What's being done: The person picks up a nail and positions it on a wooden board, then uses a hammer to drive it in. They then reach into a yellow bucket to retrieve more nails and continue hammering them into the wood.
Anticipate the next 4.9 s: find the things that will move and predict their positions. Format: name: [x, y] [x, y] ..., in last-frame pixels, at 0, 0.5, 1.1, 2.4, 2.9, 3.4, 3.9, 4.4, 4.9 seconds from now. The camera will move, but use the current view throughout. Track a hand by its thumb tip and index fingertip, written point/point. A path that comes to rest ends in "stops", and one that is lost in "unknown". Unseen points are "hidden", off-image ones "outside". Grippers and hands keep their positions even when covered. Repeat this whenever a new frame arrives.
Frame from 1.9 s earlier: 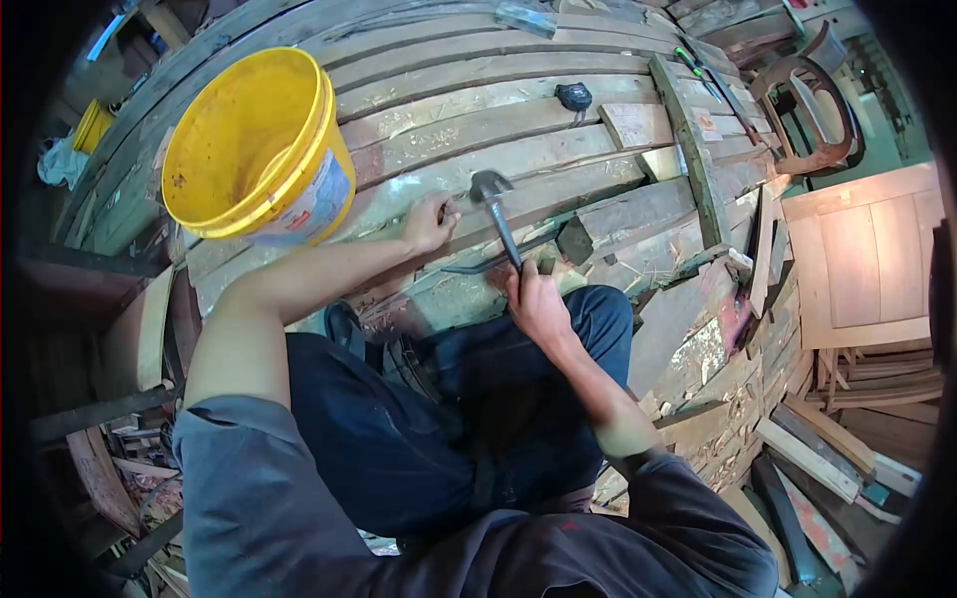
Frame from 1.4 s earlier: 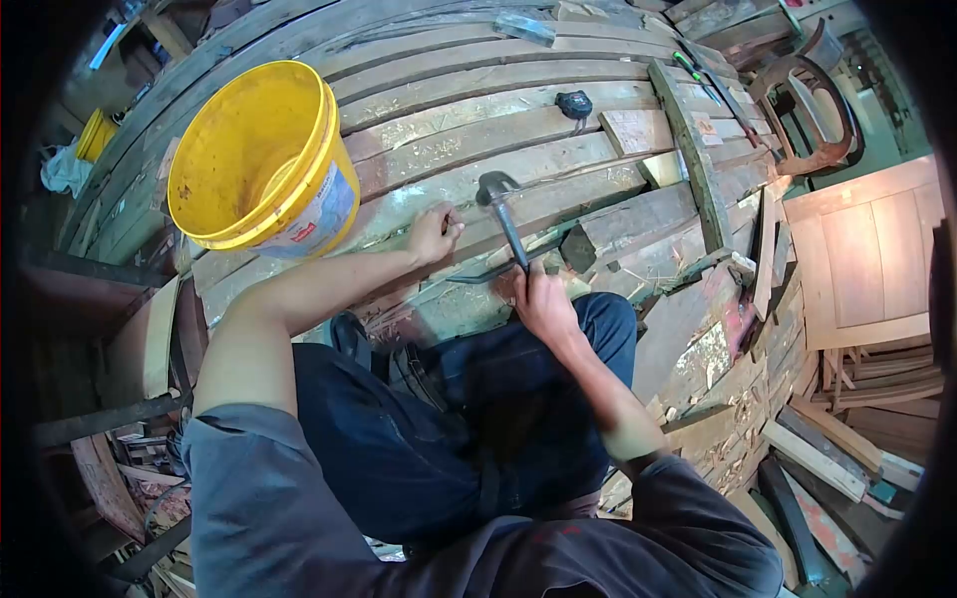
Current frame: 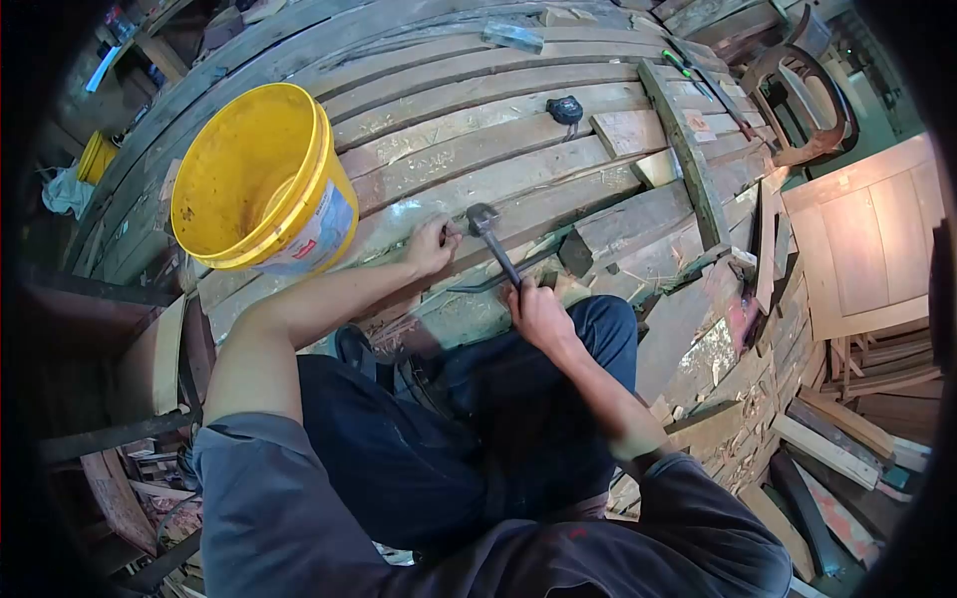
claw hammer: [501, 257] [501, 256] [504, 251] [531, 270] [546, 278] stops
thin metal nail: [465, 235] [463, 235] [465, 235] [467, 236] [460, 222] [474, 213] [528, 183] [585, 161] [573, 141]
left hand: [459, 236]/[454, 232] [459, 236]/[452, 233] [458, 238]/[453, 235] [459, 242]/[455, 234] [451, 217]/[447, 218] [455, 197]/[463, 199] [514, 162]/[516, 170] [567, 174]/[572, 167] [569, 166]/[576, 161]
right hand: [513, 288]/[527, 292] [513, 287]/[528, 289] [512, 287]/[526, 291] [531, 287]/[527, 310] [544, 286]/[543, 304] stops

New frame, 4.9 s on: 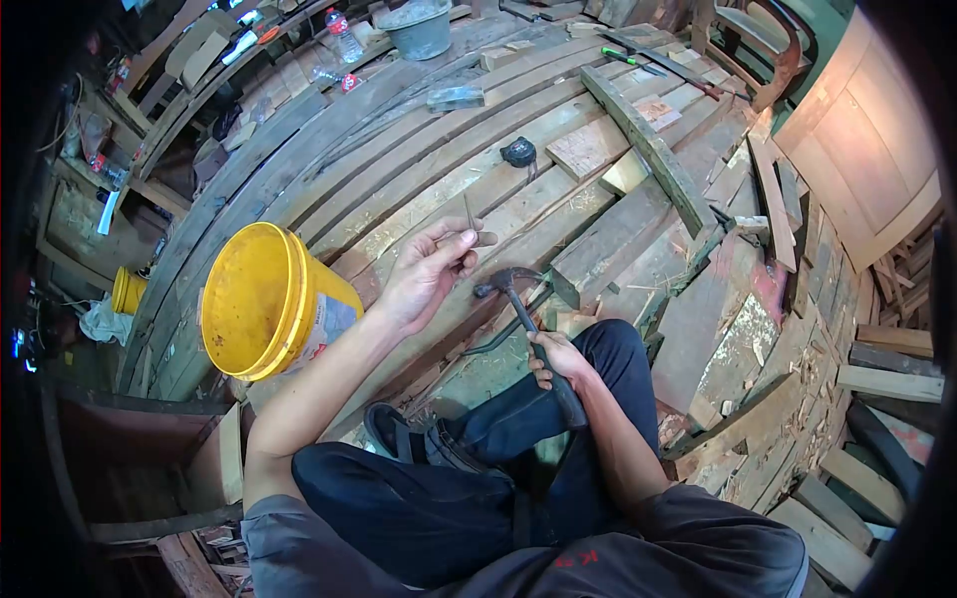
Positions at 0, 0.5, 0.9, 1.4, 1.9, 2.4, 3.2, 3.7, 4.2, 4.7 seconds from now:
large yellow bucket: [280, 303] [280, 303] [278, 306] [340, 267] [328, 307] [333, 314] [348, 328] [346, 336] [349, 344] [348, 349]
thin metal nail: [468, 211] [209, 259] hidden hidden hidden hidden hidden hidden hidden hidden
left hand: [470, 236]/[481, 226] [214, 276]/[213, 273] [266, 335]/[248, 321] [350, 381]/[348, 369] [353, 415]/[343, 410] [365, 427]/[364, 408] [355, 442]/[365, 418] [388, 342]/[383, 327] [380, 324]/[381, 314] [386, 327]/[381, 313]
right hand: [528, 335]/[533, 352] [528, 335]/[532, 351] [529, 337]/[533, 351] [531, 336]/[534, 349] [529, 336]/[533, 351] [522, 347]/[526, 354] [431, 361]/[440, 367] [433, 374]/[434, 372] [440, 379]/[438, 380] [439, 383]/[440, 384]

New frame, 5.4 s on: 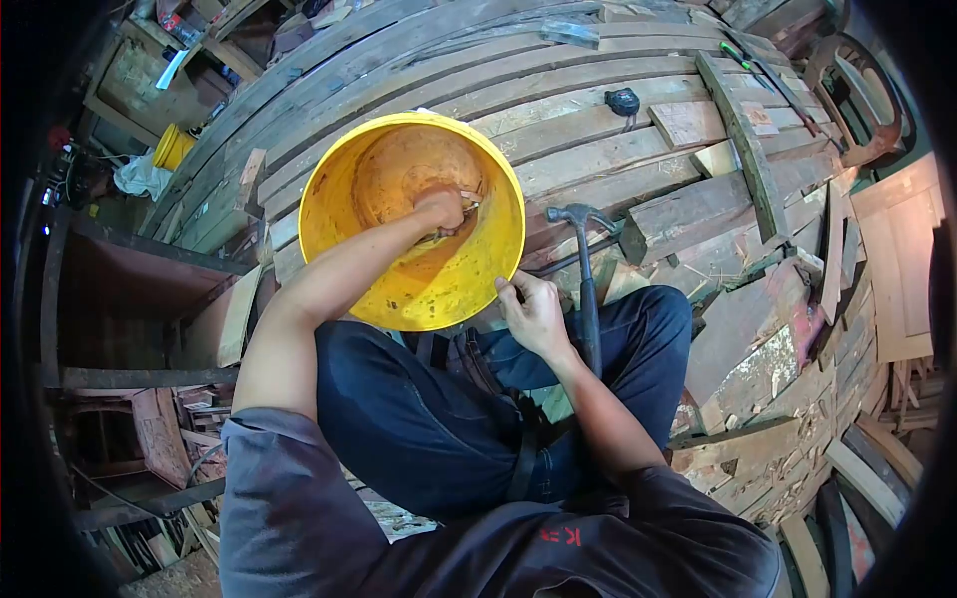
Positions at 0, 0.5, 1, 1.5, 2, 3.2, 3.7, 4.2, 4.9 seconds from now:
large yellow bucket: [413, 221] [414, 222] [412, 221] [405, 187] [401, 130] [414, 134] [429, 156] [452, 204] [412, 217]
thin metal nail: hidden hidden hidden [444, 186] [540, 173] hidden hidden hidden hidden
left hand: [453, 222]/[465, 207] [461, 207]/[464, 206] [463, 212]/[461, 202] [432, 178]/[434, 184] [545, 162]/[538, 168] [468, 169]/[450, 116] [530, 244]/[519, 212] [542, 291]/[542, 262] [445, 205]/[426, 198]
right hand: [499, 281]/[499, 285] [501, 282]/[500, 284] [502, 283]/[498, 281] [492, 280]/[498, 269] [550, 253]/[548, 244] [626, 231]/[623, 223] [536, 138]/[543, 130] [556, 206]/[560, 234] [516, 214]/[523, 241]

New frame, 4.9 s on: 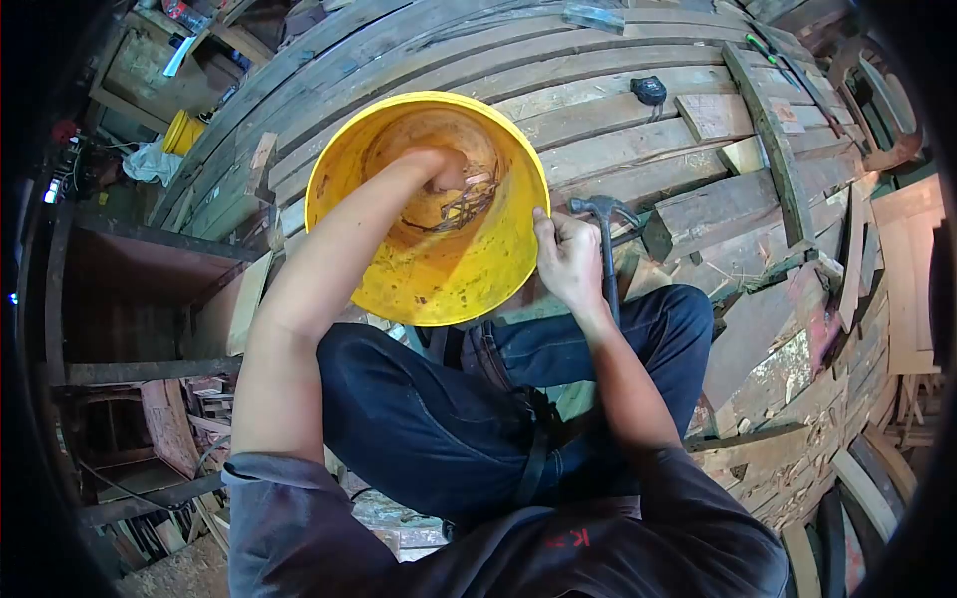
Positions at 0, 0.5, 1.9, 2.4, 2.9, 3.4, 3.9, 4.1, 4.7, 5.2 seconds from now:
left hand: [463, 193]/[443, 185] [470, 216]/[462, 192] [420, 150]/[415, 147] [455, 206]/[445, 200] [448, 182]/[448, 174] [455, 208]/[463, 204] [441, 179]/[449, 176] [436, 165]/[444, 157] [462, 206]/[468, 197] [470, 206]/[472, 194]

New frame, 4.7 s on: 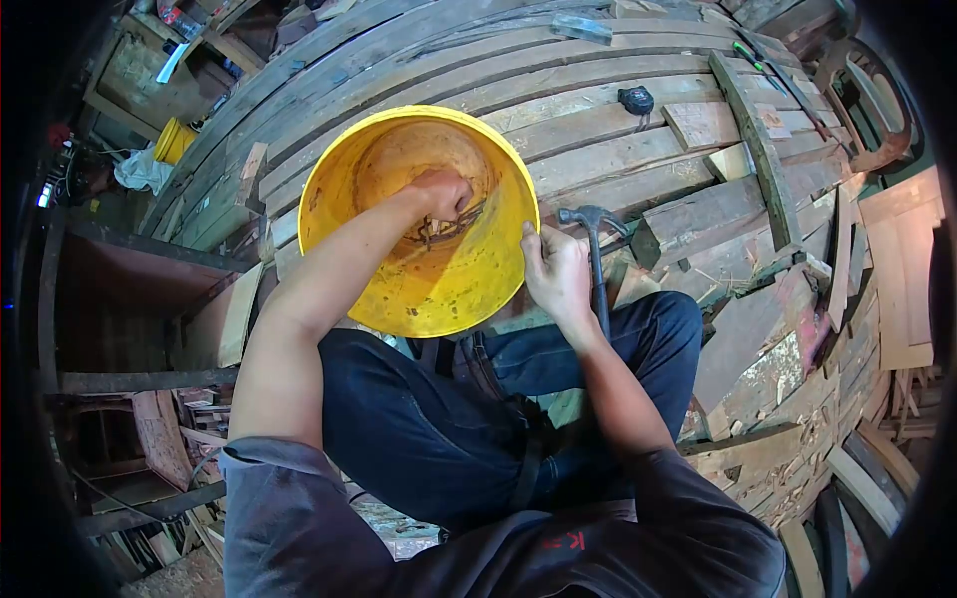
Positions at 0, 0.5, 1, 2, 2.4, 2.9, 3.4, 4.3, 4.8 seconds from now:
large yellow bucket: [419, 221] [419, 221] [420, 222] [420, 222] [420, 221] [419, 221] [418, 220] [422, 125] [422, 125]
thin metal nail: hidden hidden hidden hidden [478, 231] [496, 205] [497, 207] [571, 175] [586, 208]
left hand: [452, 218]/[458, 209] [461, 217]/[462, 206] [463, 222]/[466, 212] [467, 229]/[459, 213] [472, 232]/[459, 228] [488, 213]/[485, 218] [482, 218]/[488, 216] [552, 194]/[542, 160] [566, 222]/[559, 198]
right hand: [527, 229]/[534, 252] [530, 230]/[534, 251] [530, 228]/[536, 251] [530, 228]/[534, 249] [528, 228]/[534, 250] [523, 229]/[531, 249] [523, 228]/[527, 243] [574, 220]/[573, 203] [607, 206]/[597, 205]

